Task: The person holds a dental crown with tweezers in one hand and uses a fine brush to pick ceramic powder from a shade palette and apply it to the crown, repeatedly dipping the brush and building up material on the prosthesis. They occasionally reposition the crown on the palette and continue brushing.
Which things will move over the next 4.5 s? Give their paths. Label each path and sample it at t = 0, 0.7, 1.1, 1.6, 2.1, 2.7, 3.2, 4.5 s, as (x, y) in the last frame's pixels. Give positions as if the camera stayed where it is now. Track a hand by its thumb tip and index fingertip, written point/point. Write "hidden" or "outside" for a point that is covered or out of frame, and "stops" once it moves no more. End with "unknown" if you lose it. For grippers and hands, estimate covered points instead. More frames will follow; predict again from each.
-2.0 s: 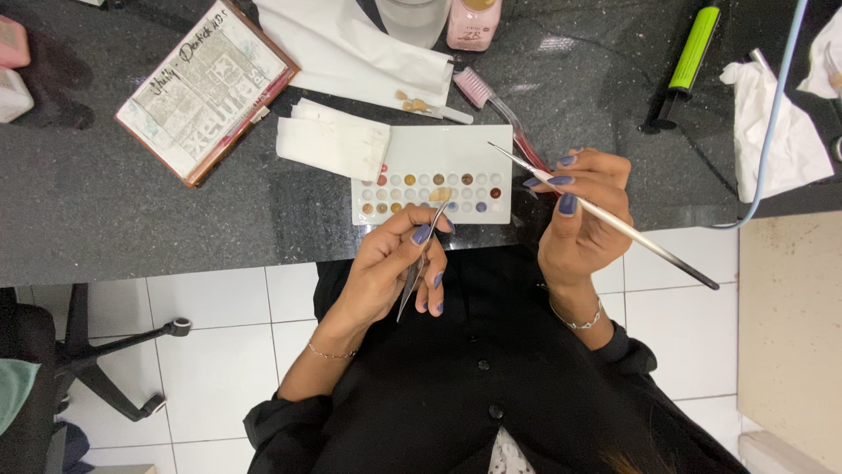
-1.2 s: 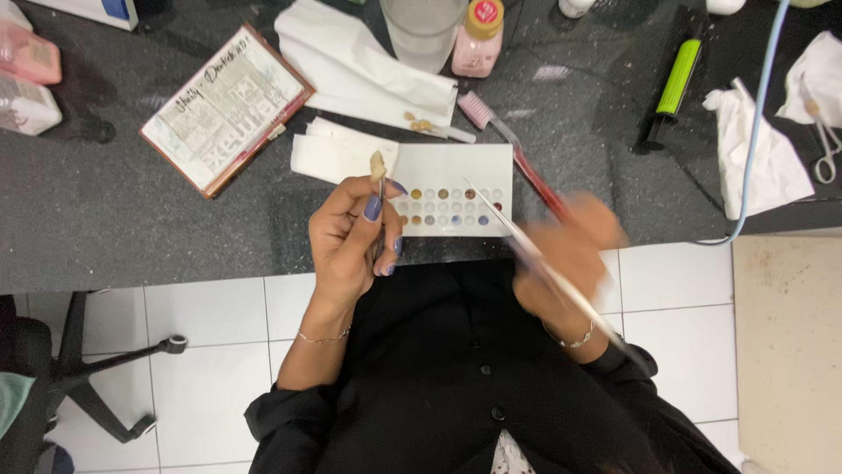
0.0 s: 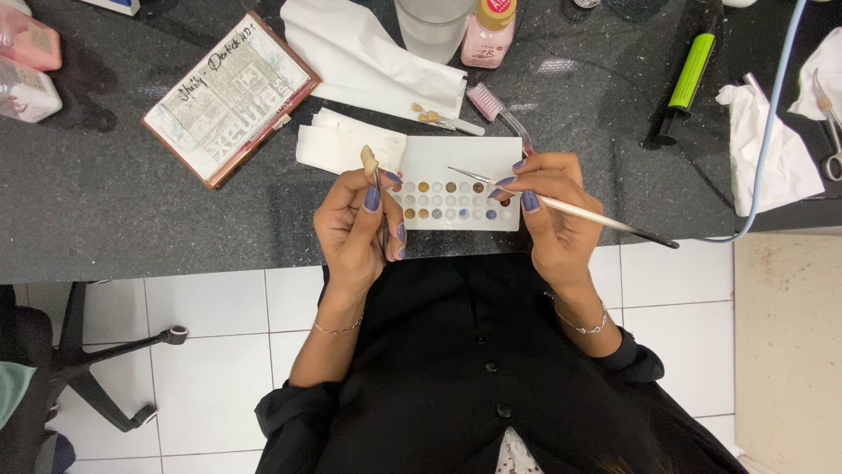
fine white brush with black end: (563, 207) (565, 204) (567, 205) (571, 201) (567, 204) (569, 206) (586, 226) (583, 212)
beige dental crown: (368, 159) (377, 158) (379, 160) (384, 160) (378, 164) (381, 163) (379, 168) (393, 168)
left hand: (372, 194)/(393, 181) (378, 191)/(399, 181) (382, 193)/(400, 181) (384, 194)/(403, 182) (382, 196)/(398, 184) (381, 197)/(399, 183) (381, 202)/(397, 188) (389, 199)/(410, 189)
right hand: (524, 198)/(510, 186) (525, 194)/(514, 183) (528, 195)/(514, 184) (536, 189)/(520, 180) (530, 191)/(515, 182) (528, 193)/(515, 183) (529, 195)/(544, 186) (526, 189)/(531, 177)

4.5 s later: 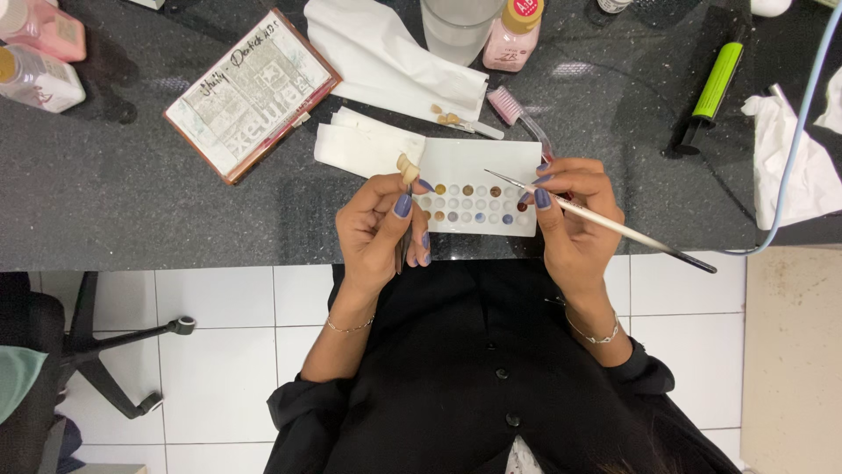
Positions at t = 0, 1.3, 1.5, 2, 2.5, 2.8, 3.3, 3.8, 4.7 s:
fine white brush with black end: (599, 220) (598, 220) (595, 219) (595, 220) (598, 220) (595, 219) (595, 211) (592, 212) (577, 130)
right hand: (541, 195)/(546, 182) (537, 193)/(543, 181) (536, 194)/(542, 184) (536, 192)/(540, 182) (540, 193)/(545, 180) (537, 193)/(544, 179) (538, 191)/(541, 175) (533, 190)/(537, 176) (569, 120)/(581, 95)

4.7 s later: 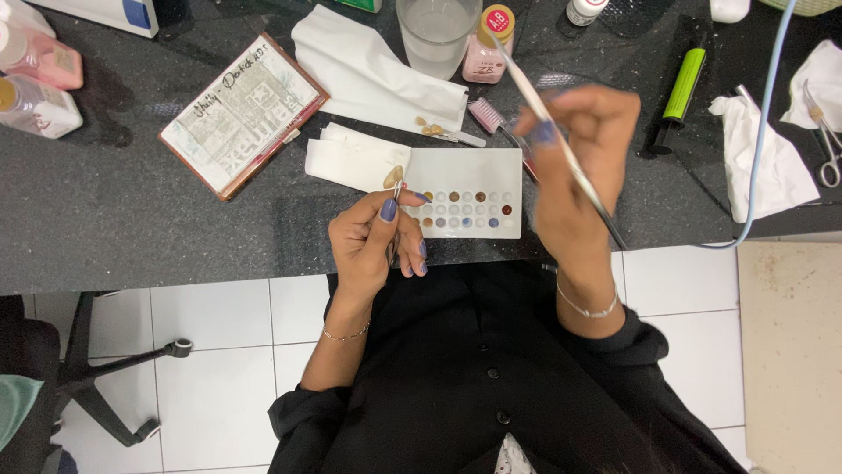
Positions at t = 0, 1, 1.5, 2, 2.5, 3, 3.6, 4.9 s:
fine white brush with black end: (555, 134) (502, 28) (568, 86) (545, 128) (542, 127) (575, 130) (512, 40) (581, 67)
metal tweezers: (392, 224) (395, 226) (406, 225) (404, 222) (406, 218) (398, 225) (410, 219) (422, 223)
beige dental crown: (393, 178) (397, 183) (408, 184) (411, 184) (411, 180) (403, 181) (421, 183) (433, 187)
left hand: (388, 203)/(420, 201) (392, 207)/(421, 206) (403, 210)/(433, 205) (405, 209)/(434, 204) (404, 206)/(434, 202) (397, 205)/(426, 202) (411, 208)/(439, 211) (421, 211)/(450, 215)
right hand: (547, 126)/(557, 102) (501, 32)/(494, 16) (644, 105)/(612, 103) (592, 130)/(576, 124) (577, 132)/(573, 114) (621, 148)/(615, 136) (529, 62)/(528, 45) (625, 108)/(632, 91)

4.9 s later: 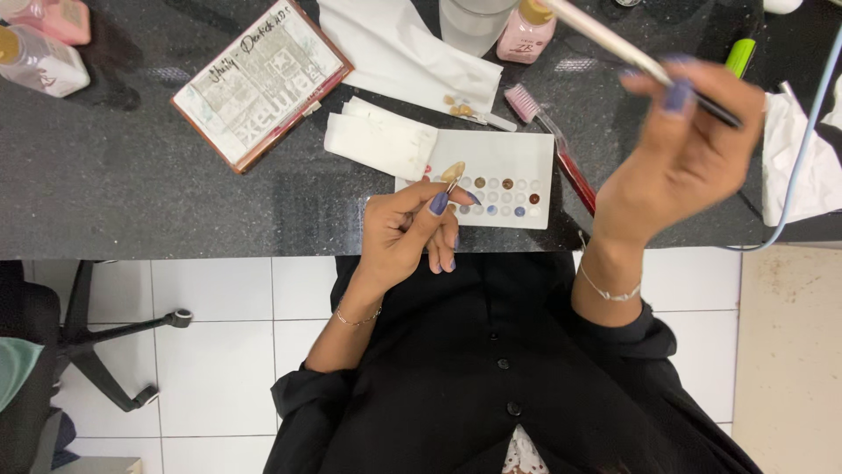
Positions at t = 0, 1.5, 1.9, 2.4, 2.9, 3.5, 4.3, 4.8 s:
fine white brush with black end: (625, 53) (579, 113) (579, 112) (573, 105) (568, 102) (616, 126) (568, 164) (549, 214)
right hand: (667, 100)/(677, 81) (631, 120)/(641, 98) (641, 120)/(636, 97) (645, 125)/(634, 111) (631, 122)/(628, 100) (690, 149)/(679, 151) (587, 212)/(586, 186) (536, 209)/(540, 201)

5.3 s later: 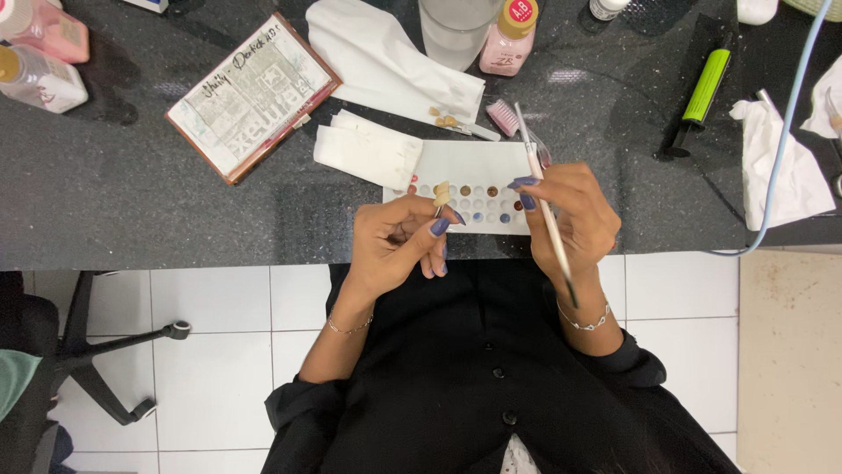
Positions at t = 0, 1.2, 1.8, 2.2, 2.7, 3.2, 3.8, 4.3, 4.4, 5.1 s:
fine white brush with black end: (545, 204) (551, 253) (547, 254) (555, 250) (559, 245) (568, 249) stops
right hand: (520, 187)/(531, 181) (507, 243)/(512, 229) (501, 237)/(506, 230) (509, 239)/(514, 228) (523, 236)/(524, 225) stops

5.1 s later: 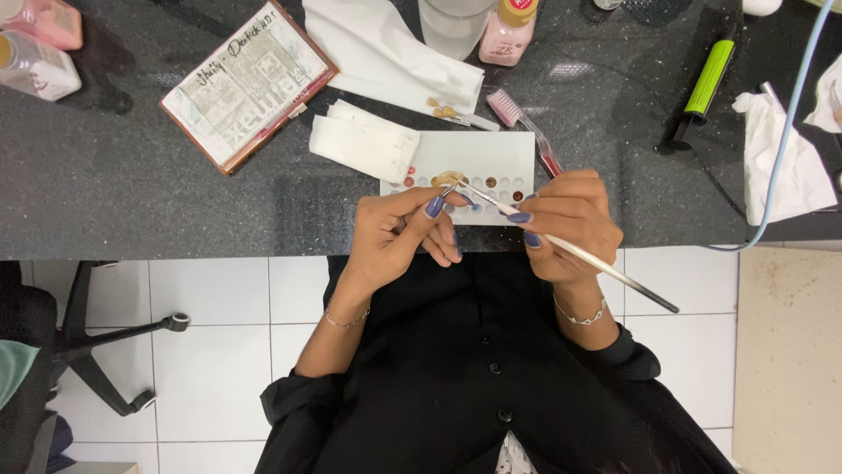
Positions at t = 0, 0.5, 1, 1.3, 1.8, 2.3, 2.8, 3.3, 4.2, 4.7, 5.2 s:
fine white brush with black end: (566, 246) (562, 250) (558, 247) (557, 248) (559, 241) (563, 242) (566, 244) (564, 246) (578, 241) stops
right hand: (520, 227)/(523, 216) (521, 233)/(523, 226) (514, 231)/(521, 223) (512, 234)/(517, 222) (518, 222)/(520, 216) (517, 222)/(521, 216) (521, 223)/(520, 217) (518, 222)/(520, 216) (540, 218)/(538, 212) (540, 214)/(541, 208) (538, 218)/(535, 214)

